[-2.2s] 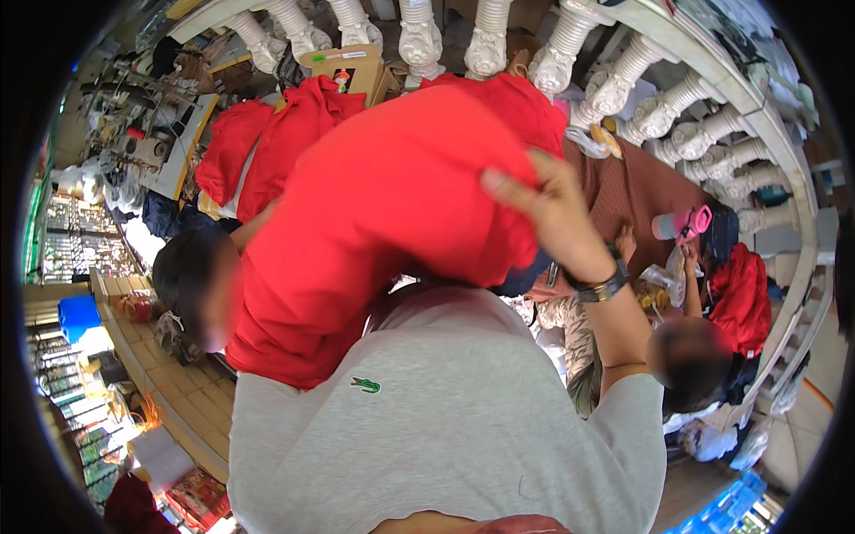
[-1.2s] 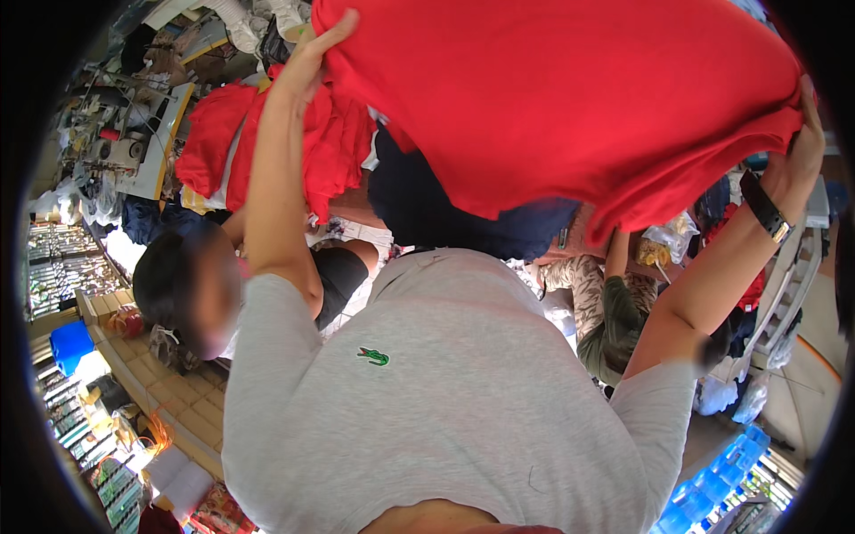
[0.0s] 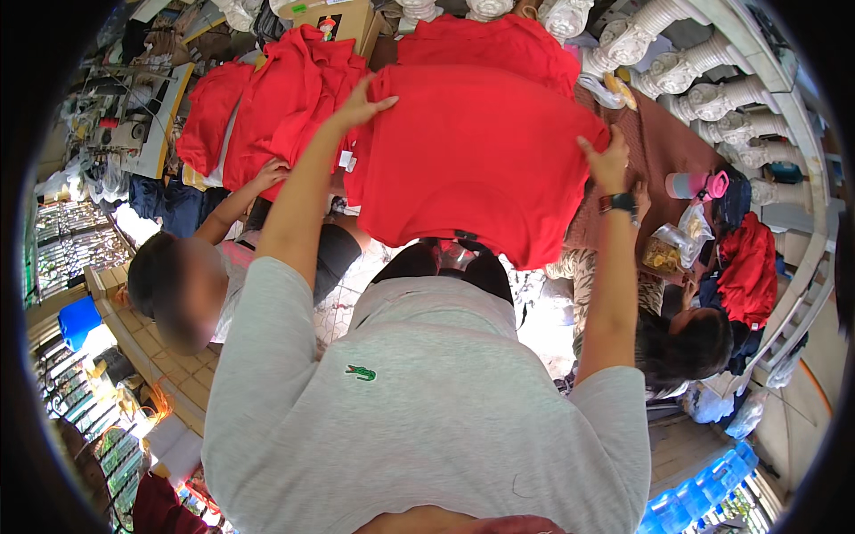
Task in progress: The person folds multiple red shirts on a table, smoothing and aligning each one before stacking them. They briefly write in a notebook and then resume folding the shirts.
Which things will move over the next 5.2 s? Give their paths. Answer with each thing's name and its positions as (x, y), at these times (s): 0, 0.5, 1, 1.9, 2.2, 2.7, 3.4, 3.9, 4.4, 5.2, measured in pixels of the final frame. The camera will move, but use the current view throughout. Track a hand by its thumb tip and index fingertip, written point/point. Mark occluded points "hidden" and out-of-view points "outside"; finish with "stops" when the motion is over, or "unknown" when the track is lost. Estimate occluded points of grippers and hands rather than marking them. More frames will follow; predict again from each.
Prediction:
bunch of red shirts: (474, 160) (452, 204) stops
bunch of red shirts: (488, 43) (488, 43) (488, 43) (488, 43) (488, 43) (488, 43) (498, 55) (517, 67) (509, 70) (480, 75)
left hand: (388, 96)/(365, 76) (471, 175)/(468, 169) (503, 138)/(498, 135) (394, 181)/(379, 162) (523, 169)/(520, 129) (495, 100)/(496, 73) (380, 32)/(394, 19) (328, 69)/(320, 51) (367, 42)/(361, 30) (436, 44)/(432, 38)
right hand: (586, 133)/(605, 124) (524, 181)/(538, 164) (524, 181)/(538, 165) (531, 144)/(536, 133) (532, 54)/(540, 53) (528, 40)/(536, 40) (612, 77)/(609, 65) (688, 134)/(694, 112) (658, 63)/(654, 45) (549, 61)/(556, 68)

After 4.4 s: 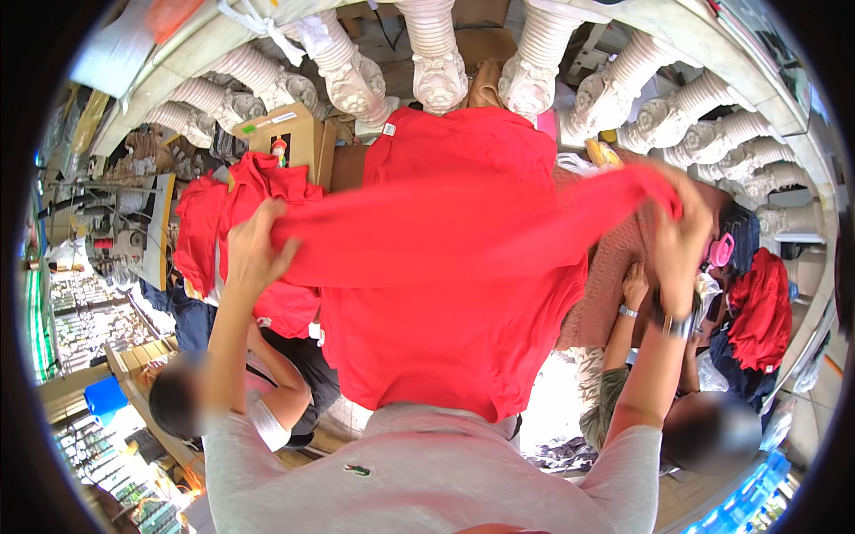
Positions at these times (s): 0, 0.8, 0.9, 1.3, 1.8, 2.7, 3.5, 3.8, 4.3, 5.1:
bunch of red shirts: (461, 227) (456, 169) (467, 167) (465, 176) (469, 181) (450, 233) (450, 220) (432, 234) (426, 213) (456, 178)
left hand: (293, 227)/(282, 212) (395, 155)/(391, 148) (396, 149)/(395, 141) (411, 143)/(414, 139) (415, 167)/(424, 161) (271, 286)/(269, 274) (286, 262)/(288, 249) (229, 243)/(232, 224) (242, 205)/(259, 171) (407, 158)/(408, 152)
right hand: (656, 190)/(653, 161) (532, 136)/(542, 140) (539, 131)/(542, 135) (525, 221)/(515, 208) (534, 225)/(529, 213) (613, 265)/(614, 250) (638, 231)/(648, 219) (605, 284)/(623, 264) (577, 182)/(577, 173) (519, 147)/(524, 141)

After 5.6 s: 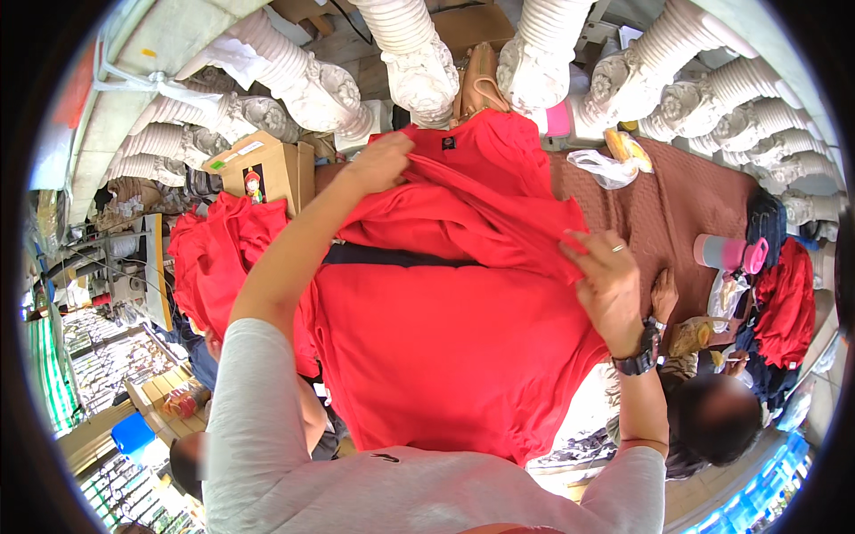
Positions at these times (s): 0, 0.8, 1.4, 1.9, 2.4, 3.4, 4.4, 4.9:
bunch of red shirts: (461, 207) (434, 360) (366, 377) (450, 189) (438, 192) (445, 222) (424, 215) (457, 346)
left hand: (399, 178)/(400, 168) (237, 381)/(233, 371) (143, 375)/(111, 365) (393, 271)/(394, 244) (394, 273)/(395, 246) (376, 167)/(387, 156) (265, 216)/(257, 203) (296, 419)/(283, 413)
right hand: (589, 277)/(570, 247) (715, 279)/(729, 260) (643, 380)/(644, 355) (532, 143)/(541, 134) (513, 137)/(523, 129) (517, 328)/(498, 310) (574, 259)/(571, 230) (645, 262)/(650, 239)

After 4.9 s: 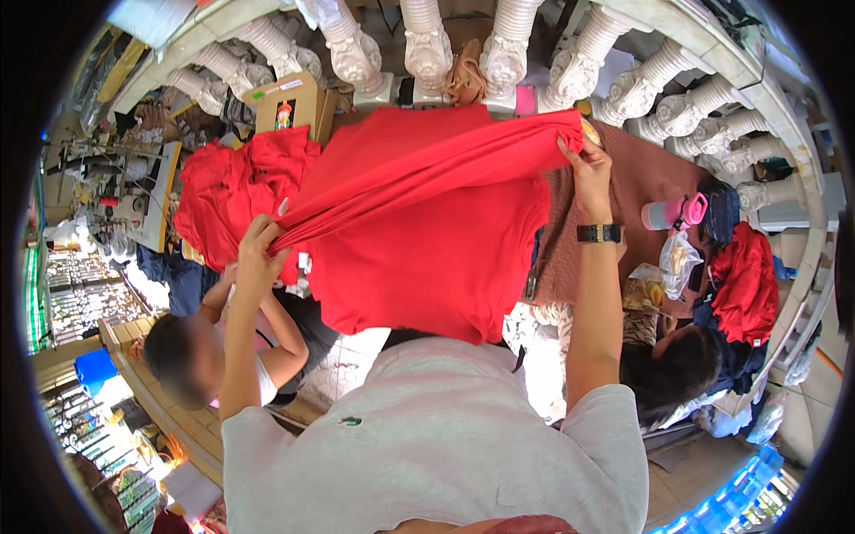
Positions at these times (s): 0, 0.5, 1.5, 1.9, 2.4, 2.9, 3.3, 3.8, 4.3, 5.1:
bunch of red shirts: (427, 167) (430, 171) (418, 206) (409, 216) (416, 212) (397, 127) (490, 451) (293, 507) (326, 398) (372, 337)
left hand: (283, 249)/(278, 233) (283, 252)/(280, 238) (299, 257)/(296, 246) (313, 231)/(295, 211) (317, 236)/(320, 221) (171, 148)/(165, 138) (114, 434)/(91, 429) (155, 338)/(102, 290) (312, 413)/(275, 351) (157, 377)/(159, 301)
right hand: (560, 144)/(561, 128) (569, 178)/(570, 163) (560, 212)/(559, 192) (562, 203)/(564, 186) (561, 206)/(566, 187) (657, 120)/(664, 106) (777, 249)/(801, 240) unknown

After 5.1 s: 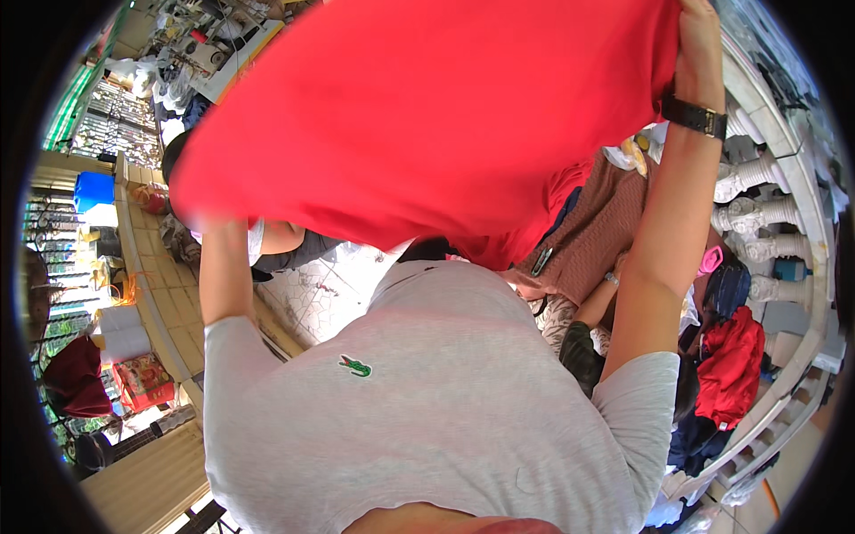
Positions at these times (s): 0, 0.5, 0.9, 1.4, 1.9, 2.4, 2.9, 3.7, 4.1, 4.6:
bunch of red shirts: (441, 113) (493, 41) (494, 57) (498, 56) (515, 85) (495, 82) (447, 158) (471, 162) stops
left hand: (217, 85)/(256, 53) outside outside outside outside outside outside (429, 91)/(426, 69) (449, 176)/(449, 167) (450, 152)/(456, 151)
right hand: outside outside (714, 42)/(722, 32) (724, 74)/(732, 71) (705, 91)/(709, 86) (721, 131)/(729, 123) (706, 159)/(717, 154) (570, 182)/(586, 171) (513, 208)/(540, 214) (512, 188)/(548, 184)

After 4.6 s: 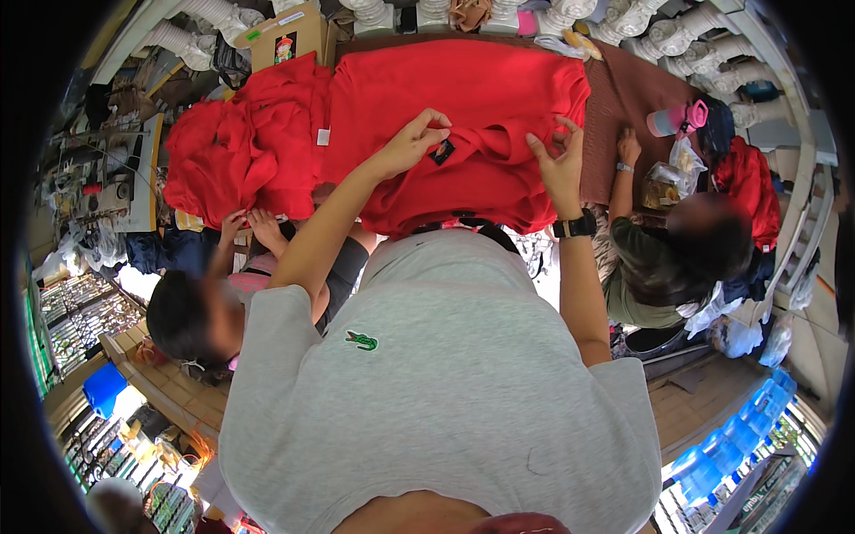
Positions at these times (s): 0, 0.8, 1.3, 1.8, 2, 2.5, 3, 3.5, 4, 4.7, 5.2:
pink spiral notebook: (526, 21) (526, 21) (526, 21) (526, 21) (526, 21) (524, 28) (539, 19) (551, 50) (497, 148) (487, 171) (494, 173)
black pen: hidden hidden hidden hidden hidden hidden hidden (544, 83) (525, 110) (495, 151) (557, 151)
left hand: (446, 134)/(448, 130) (518, 146)/(516, 104) (506, 173)/(496, 144) (482, 195)/(472, 191) (484, 190)/(473, 189) (485, 188)/(478, 182) (486, 192)/(479, 191) (494, 166)/(491, 150) (490, 172)/(490, 155) (469, 166)/(471, 152) (522, 162)/(516, 145)
right hand: (527, 140)/(555, 120) (532, 142)/(543, 118) (550, 33)/(555, 28) (533, 37)/(533, 32) (528, 27)/(528, 18) (520, 23)/(528, 10) (546, 15)/(555, 12) (557, 24)/(552, 8) (515, 105)/(531, 86) (509, 169)/(512, 163) (542, 156)/(537, 143)

